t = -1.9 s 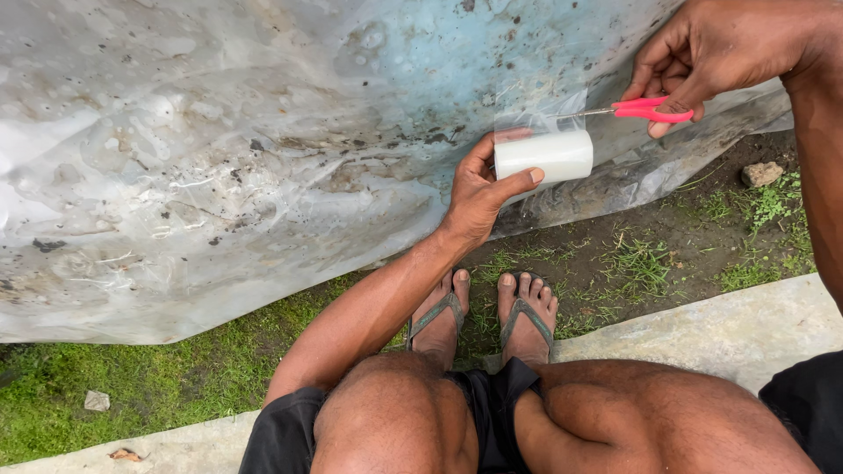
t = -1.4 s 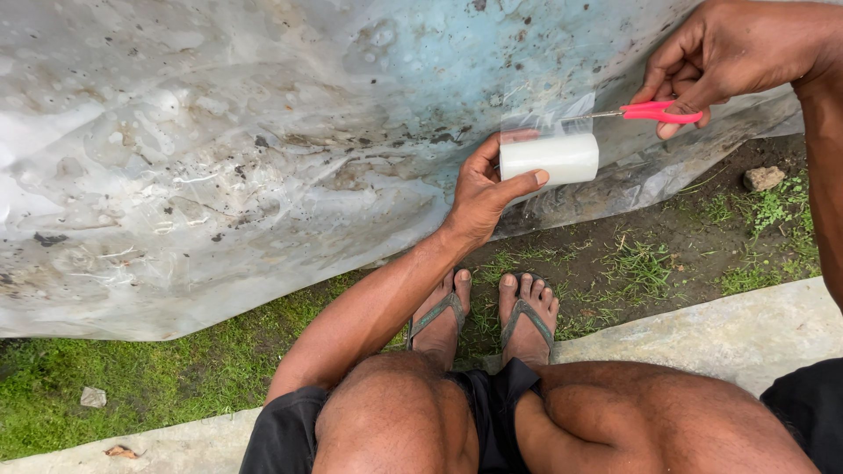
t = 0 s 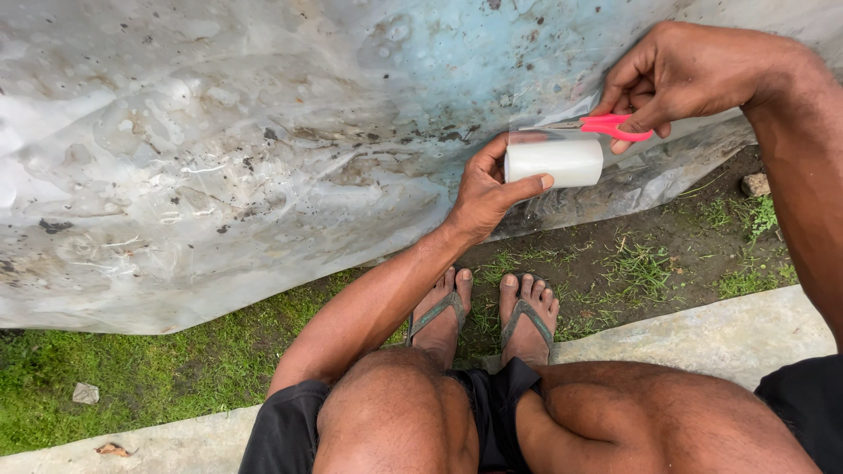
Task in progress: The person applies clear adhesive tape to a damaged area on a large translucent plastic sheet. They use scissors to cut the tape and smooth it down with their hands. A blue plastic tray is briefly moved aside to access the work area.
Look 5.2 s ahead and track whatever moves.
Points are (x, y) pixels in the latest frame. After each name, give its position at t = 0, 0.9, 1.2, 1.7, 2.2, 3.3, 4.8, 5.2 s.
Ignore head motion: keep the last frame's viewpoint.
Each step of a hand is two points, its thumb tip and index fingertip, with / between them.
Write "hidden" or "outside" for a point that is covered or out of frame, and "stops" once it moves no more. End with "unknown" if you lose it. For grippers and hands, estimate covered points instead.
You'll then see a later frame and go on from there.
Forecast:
roll of clear tape: (555, 162) (502, 253) (478, 181) (456, 163) (458, 177) (443, 181) (494, 164) (488, 166)
pink-handled scissors: (595, 124) (600, 212) (599, 227) (598, 221) (597, 209) stops
left hand: (546, 182)/(541, 143) (487, 273)/(522, 244) (468, 206)/(489, 167) (447, 188)/(460, 139) (450, 203)/(466, 161) (437, 205)/(454, 165) (478, 188)/(507, 154) (473, 190)/(503, 156)
right hand: (614, 136)/(601, 122) (609, 225)/(601, 209) (609, 244)/(614, 240) (558, 150)/(551, 98) (522, 134)/(510, 89) (573, 120)/(585, 60) (583, 59)/outside (587, 80)/(587, 14)

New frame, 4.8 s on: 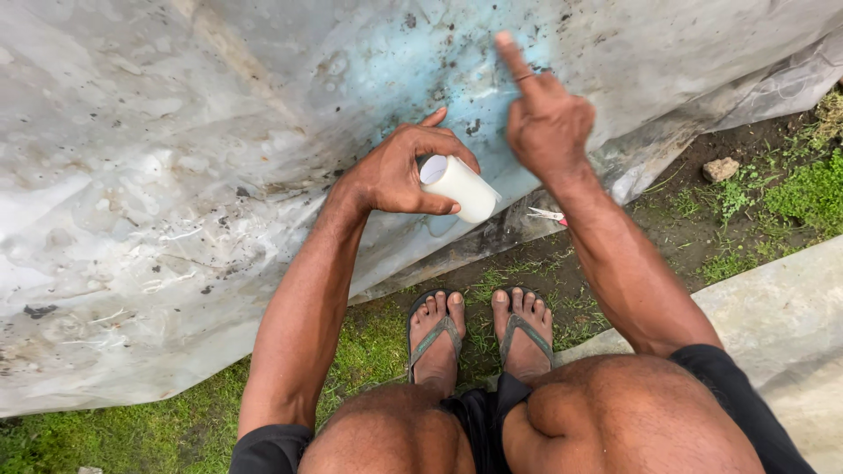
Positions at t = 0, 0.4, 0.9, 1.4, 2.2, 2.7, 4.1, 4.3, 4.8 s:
roll of clear tape: (460, 188) (455, 191) (446, 192) (432, 196) (486, 172) (462, 166) (371, 79) (400, 62) (384, 183)
pink-handled scissors: (553, 217) (553, 217) (553, 217) (553, 217) (579, 223) (595, 256) (642, 191) (577, 197) (538, 178)
left hand: (448, 213)/(470, 178) (445, 215)/(467, 180) (438, 216)/(456, 181) (424, 215)/(438, 180) (475, 199)/(487, 146) (450, 194)/(451, 132) (364, 104)/(344, 54) (394, 85)/(368, 27) (393, 218)/(332, 175)
right hand: (527, 84)/(508, 35) (535, 102)/(521, 45) (485, 155)/(473, 107) (480, 163)/(460, 131) (576, 234)/(569, 207) (587, 265)/(584, 232) (628, 191)/(599, 148) (575, 188)/(522, 166) (522, 160)/(466, 149)

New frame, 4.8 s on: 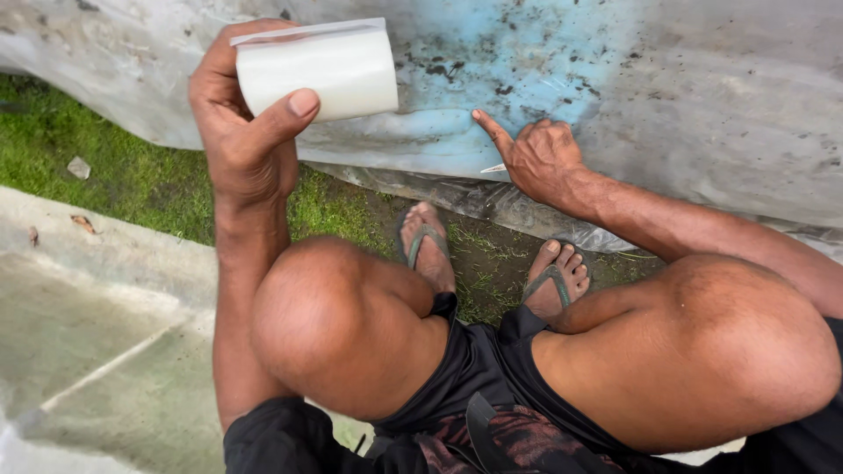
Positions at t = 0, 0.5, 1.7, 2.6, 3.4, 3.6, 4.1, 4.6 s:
roll of clear tape: (317, 72) (338, 31) (401, 115) (489, 201) (579, 238) (562, 276) (567, 317) (574, 295)
pink-handled scissors: (498, 169) (495, 162) (732, 216) (550, 197) (760, 254) (718, 304) (681, 358) (673, 291)
left hand: (302, 100)/(285, 41) (319, 50)/(305, 7) (386, 126)/(394, 88) (480, 212)/(495, 181) (547, 308)/(581, 211) (526, 302)/(551, 242) (525, 303)/(536, 262) (543, 255)/(544, 236)
right hand: (522, 153)/(481, 111) (519, 147)/(483, 107) (691, 225)/(701, 252) (523, 207)/(529, 196) (665, 207)/(688, 203) (628, 262)/(650, 248) (609, 312)/(635, 303) (625, 285)/(647, 271)

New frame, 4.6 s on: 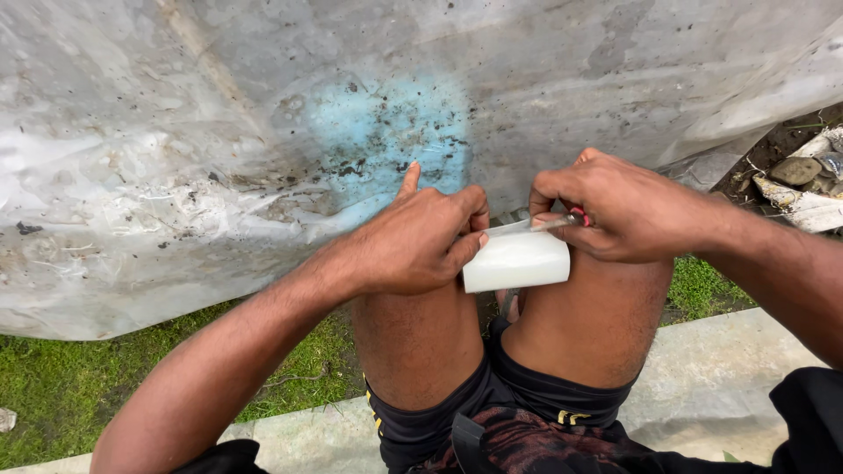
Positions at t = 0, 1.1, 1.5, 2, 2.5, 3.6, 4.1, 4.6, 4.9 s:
roll of clear tape: (516, 261) (497, 222) (495, 225) (494, 230) (494, 236) (493, 238) (486, 236) (480, 238) (481, 241)
pink-handled scissors: (569, 219) (570, 201) (587, 187) (579, 169) (578, 176) (646, 150) (624, 259) (629, 251) (650, 239)
left hand: (479, 241)/(474, 230) (469, 194)/(456, 188) (475, 186)/(460, 177) (461, 188)/(470, 181) (463, 190)/(501, 164) (457, 201)/(524, 195) (450, 199)/(518, 189) stops
right hand: (544, 236)/(552, 221) (532, 203)/(542, 194) (542, 196)/(551, 184) (536, 189)/(542, 184) (532, 197)/(556, 187) (641, 176)/(640, 134) (644, 288)/(620, 237) (645, 275)/(634, 238) (657, 250)/(647, 214)

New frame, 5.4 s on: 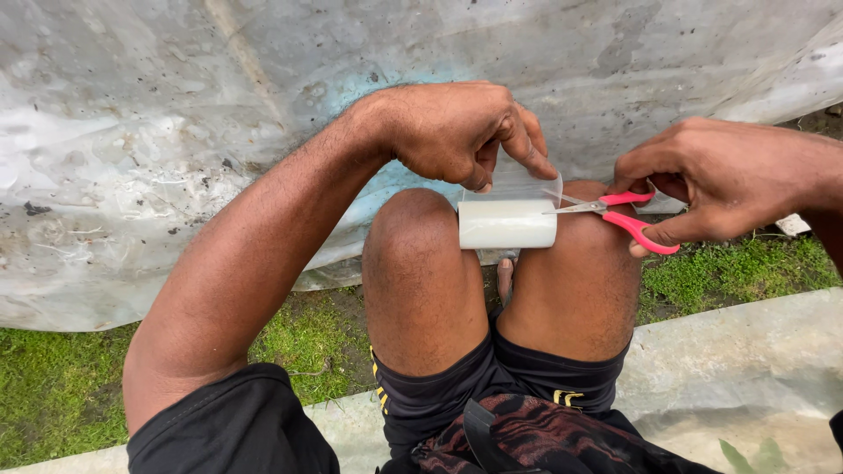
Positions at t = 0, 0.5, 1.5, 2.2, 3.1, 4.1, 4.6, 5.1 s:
roll of clear tape: (507, 224) (507, 224) (510, 225) (513, 223) (515, 221) (510, 227) (493, 206) (493, 206)
pink-handled scissors: (606, 209) (592, 204) (593, 201) (588, 200) (575, 198) (515, 198) (672, 51) outside
piece of clear tape: hidden hidden hidden hidden hidden (532, 169) outside outside
left hand: (470, 185)/(542, 178) (476, 191)/(549, 181) (472, 182)/(552, 185) (473, 177)/(557, 181) (477, 174)/(563, 182) (492, 176)/(583, 158) outside outside
right hand: (637, 257)/(630, 209) (623, 249)/(612, 213) (625, 236)/(613, 213) (620, 239)/(609, 216) (610, 226)/(600, 204) (545, 216)/(531, 186) (652, 90)/(654, 48) outside

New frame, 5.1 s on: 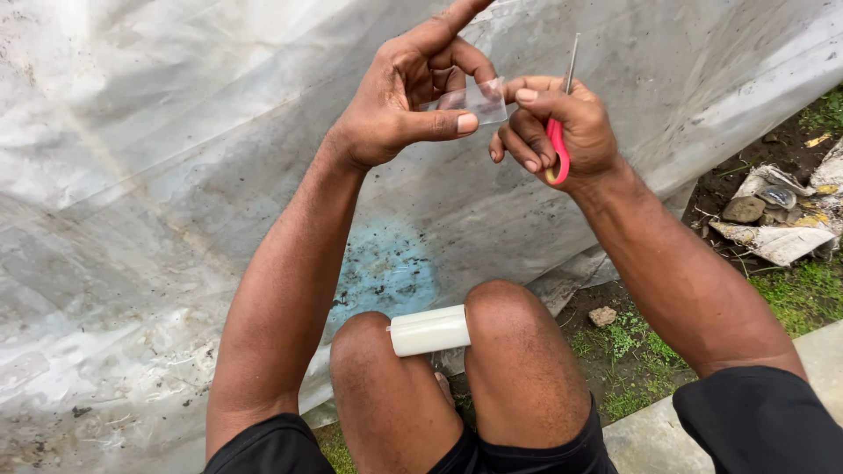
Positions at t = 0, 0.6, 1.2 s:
pink-handled scissors: (558, 125) (548, 123) (576, 32)
piece of clear tape: (474, 103) (462, 115) (488, 20)
left hand: (477, 126)/(479, 2) (474, 126)/(475, 27) (449, 19)/(437, 3)
right hand: (534, 89)/(499, 100) (499, 98)/(501, 110) outside/(539, 26)

